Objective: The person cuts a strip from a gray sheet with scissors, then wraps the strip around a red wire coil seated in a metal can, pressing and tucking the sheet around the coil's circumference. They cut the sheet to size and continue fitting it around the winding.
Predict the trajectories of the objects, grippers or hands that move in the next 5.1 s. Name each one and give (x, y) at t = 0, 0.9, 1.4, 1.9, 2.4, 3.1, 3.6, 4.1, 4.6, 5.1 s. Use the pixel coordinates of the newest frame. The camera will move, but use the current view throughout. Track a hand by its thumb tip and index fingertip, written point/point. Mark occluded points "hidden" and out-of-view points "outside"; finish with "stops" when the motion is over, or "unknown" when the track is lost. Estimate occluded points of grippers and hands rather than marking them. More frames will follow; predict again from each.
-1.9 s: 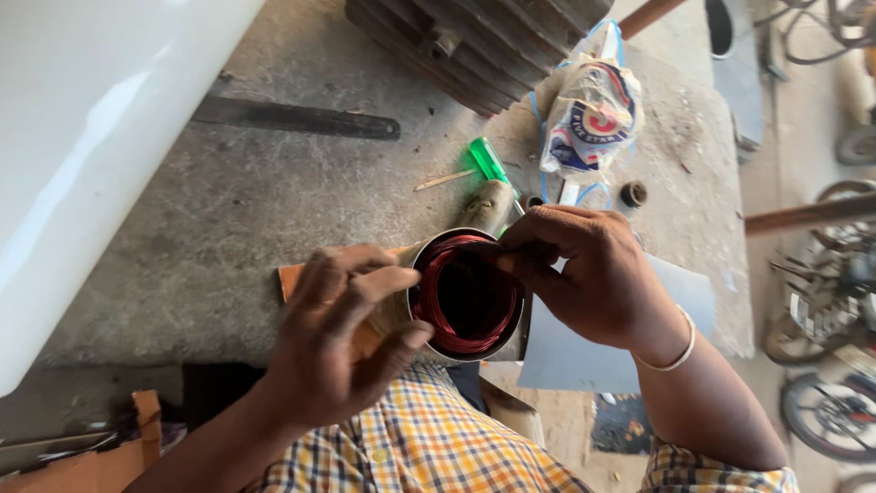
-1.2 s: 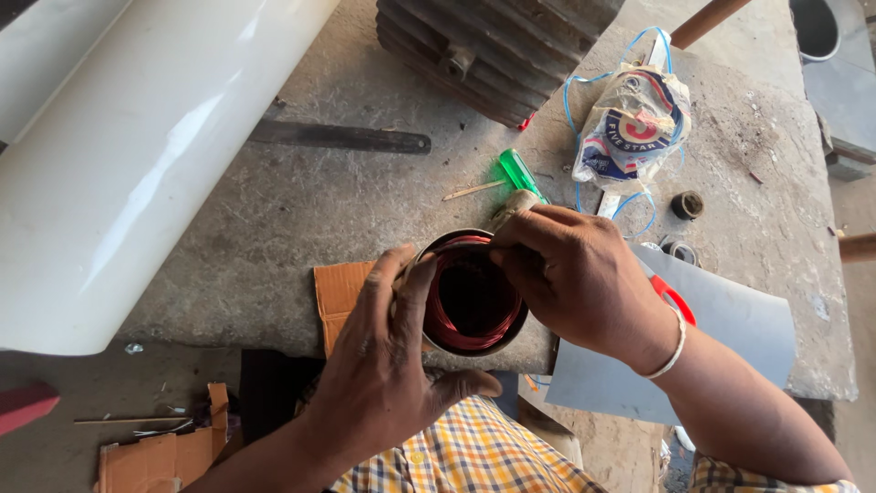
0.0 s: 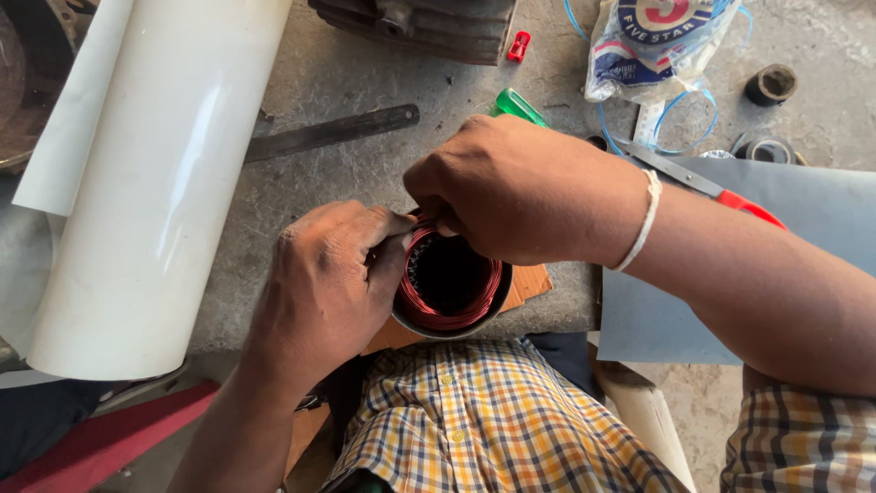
small gray strip: (422, 220) (447, 223) (537, 217) (499, 185) (497, 191) (396, 250) (378, 280) (381, 289) (394, 250) (471, 251)
left hand: (403, 240)/(405, 223) (421, 232)/(415, 196) (402, 335)/(396, 263) (393, 312)/(400, 301) (393, 228)/(431, 207) (427, 396)/(392, 293) (381, 405)/(386, 364) (373, 404)/(384, 357) (349, 343)/(350, 308) (424, 248)/(437, 233)
right hand: (439, 225)/(446, 207) (456, 246)/(469, 219) (545, 209)/(562, 193) (506, 172)/(511, 157) (497, 178)/(497, 162) (430, 245)/(407, 228) (423, 269)/(376, 260) (408, 282)/(392, 271) (434, 252)/(396, 211) (499, 298)/(505, 253)

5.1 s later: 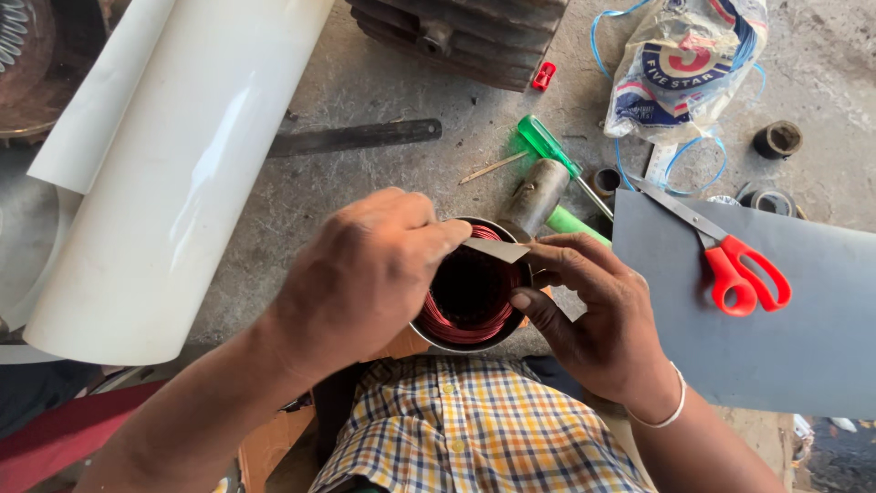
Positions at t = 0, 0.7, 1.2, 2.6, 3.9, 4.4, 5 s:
small gray strip: (493, 249) (506, 237) (502, 230) (506, 245) (480, 238) (480, 238) (488, 229)
left hand: (447, 243)/(461, 229) (461, 246)/(469, 221) (454, 255)/(468, 224) (465, 241)/(489, 201) (444, 231)/(450, 228) (451, 239)/(459, 219) (495, 213)/(493, 190)
right hand: (514, 298)/(524, 254) (531, 261)/(545, 237) (472, 343)/(519, 259) (525, 278)/(528, 226) (493, 246)/(496, 229) (497, 254)/(502, 240) (489, 241)/(499, 218)

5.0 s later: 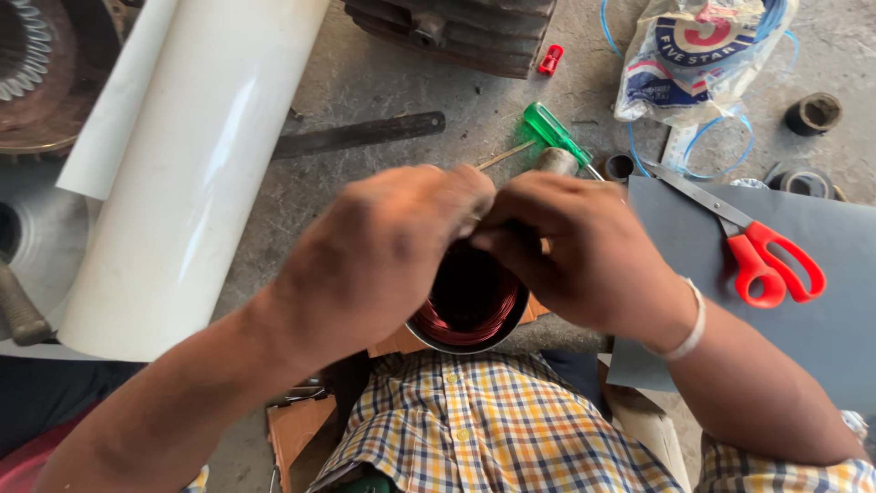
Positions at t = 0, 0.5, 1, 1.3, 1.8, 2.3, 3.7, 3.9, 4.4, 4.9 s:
metal can with red wire coil: (468, 292) (463, 287) (489, 286) (499, 292) (469, 276) (470, 274) (477, 279) (479, 278) (477, 281) (483, 285)
small gray strip: (476, 230) (454, 231) (578, 114) (574, 119) (558, 137) (504, 204) (432, 243) (434, 240) (434, 242) (445, 240)
left hand: (483, 214)/(479, 192) (414, 251)/(406, 153) (448, 241)/(463, 182) (449, 253)/(509, 181) (426, 271)/(405, 241) (442, 291)/(409, 327) (484, 350)/(408, 259) (477, 348)/(415, 255) (475, 349)/(407, 268) (433, 297)/(398, 290)
right hand: (478, 242)/(488, 219) (482, 237)/(485, 228) (592, 102)/(596, 114) (588, 105)/(590, 119) (575, 128)/(576, 136) (492, 194)/(495, 188) (470, 233)/(458, 220) (467, 224)/(455, 219) (463, 236)/(466, 223) (466, 247)/(446, 213)

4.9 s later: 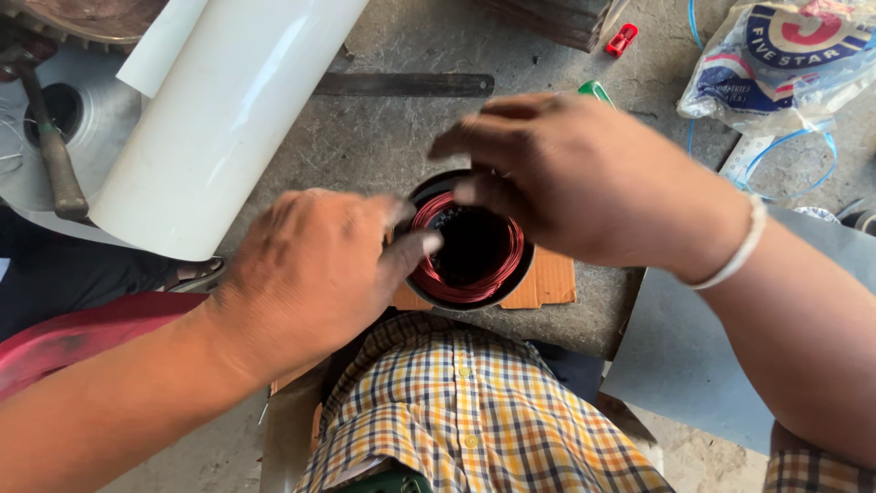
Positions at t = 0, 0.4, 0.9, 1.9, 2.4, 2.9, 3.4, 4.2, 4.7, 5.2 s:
metal can with red wire coil: (468, 242) (485, 254) (485, 254) (441, 240) (431, 235) (441, 240) (442, 245) (452, 240) stops
small gray strip: (438, 185) (476, 152) (508, 201) (431, 186) (428, 173) (433, 181) (429, 190) (444, 182) (445, 176) (427, 181)
left hand: (421, 252)/(390, 239) (430, 203)/(429, 186) (446, 203)/(454, 162) (378, 151)/(461, 164) (404, 211)/(407, 164) (408, 212)/(410, 174) (402, 211)/(407, 183) (421, 202)/(435, 170) (436, 189)/(447, 152) (446, 184)/(454, 176)
right hand: (458, 197)/(445, 157) (486, 178)/(496, 154) (528, 220)/(526, 169) (550, 198)/(532, 153) (469, 230)/(460, 171) (462, 216)/(469, 180) (452, 219)/(465, 189) (523, 203)/(517, 187) (525, 195)/(521, 182) (526, 185)/(523, 160)

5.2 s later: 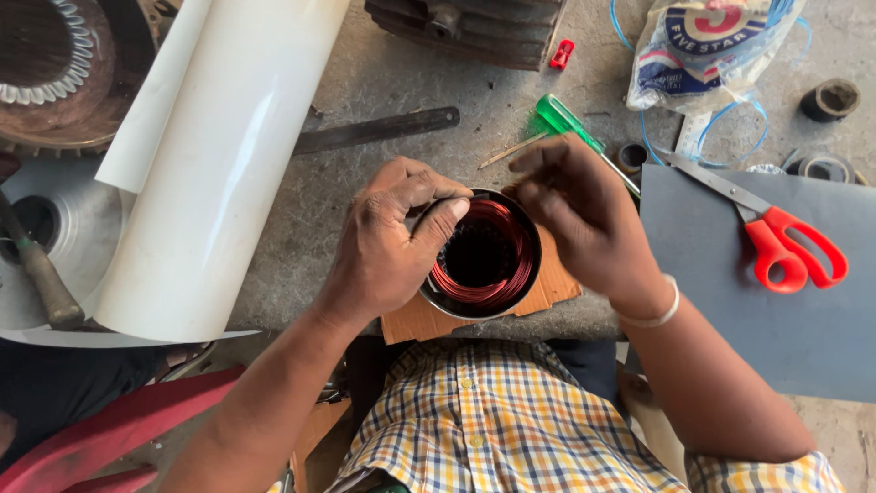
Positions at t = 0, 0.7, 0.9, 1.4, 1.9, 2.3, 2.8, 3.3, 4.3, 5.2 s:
metal can with red wire coil: (478, 255) (471, 237) (473, 241) (474, 236) (474, 233) (473, 234) (464, 219) (482, 255) (471, 237) (472, 237)
small gray strip: (438, 207) (431, 200) (459, 179) (440, 183) (449, 179) (442, 180) (429, 165) (429, 172) (430, 185) (444, 183)
left hand: (457, 206)/(460, 197) (440, 194)/(470, 175) (444, 197)/(468, 193) (454, 209)/(459, 194) (459, 204)/(459, 189) (452, 209)/(452, 198) (444, 187)/(450, 170) (480, 197)/(499, 180) (447, 197)/(459, 166) (455, 217)/(450, 140)
right hand: (530, 191)/(521, 171) (523, 177)/(493, 179) (495, 182)/(474, 184) (486, 185)/(463, 186) (480, 189)/(456, 190) (477, 186)/(465, 192) (507, 147)/(492, 140) (531, 214)/(525, 188) (463, 175)/(442, 180) (484, 207)/(459, 179)

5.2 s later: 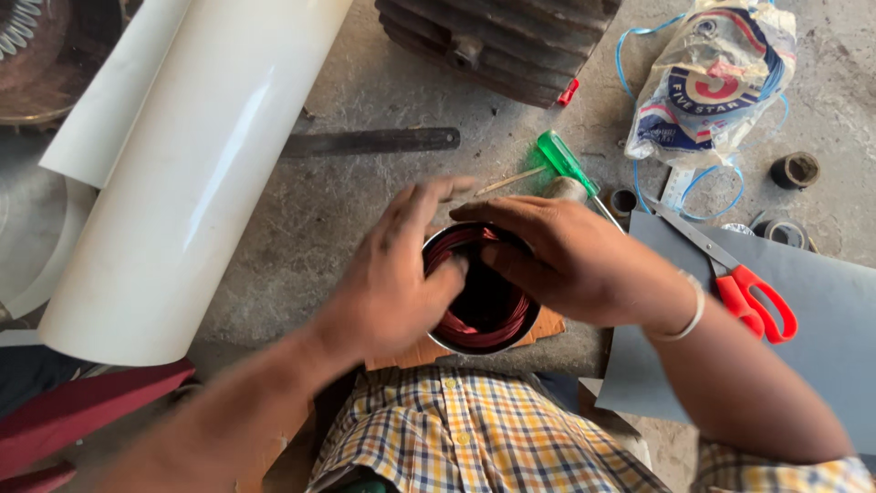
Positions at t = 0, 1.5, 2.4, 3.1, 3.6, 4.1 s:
metal can with red wire coil: (479, 289) (476, 282) (475, 303) (467, 304) stops
red-handled scissors: (731, 274) (731, 274) (735, 278) (822, 201) outside outside
large gray sheet: (753, 329) (753, 329) (753, 329) (753, 329) (720, 408) (734, 396)
left hand: (460, 263)/(462, 184) (449, 243)/(451, 169) (423, 247)/(444, 221) (484, 227)/(519, 202) (345, 245)/(352, 221) (609, 452)/(630, 375)
right hand: (492, 258)/(467, 224) (484, 245)/(464, 216) (743, 325)/(760, 292) outside outside (872, 376)/outside

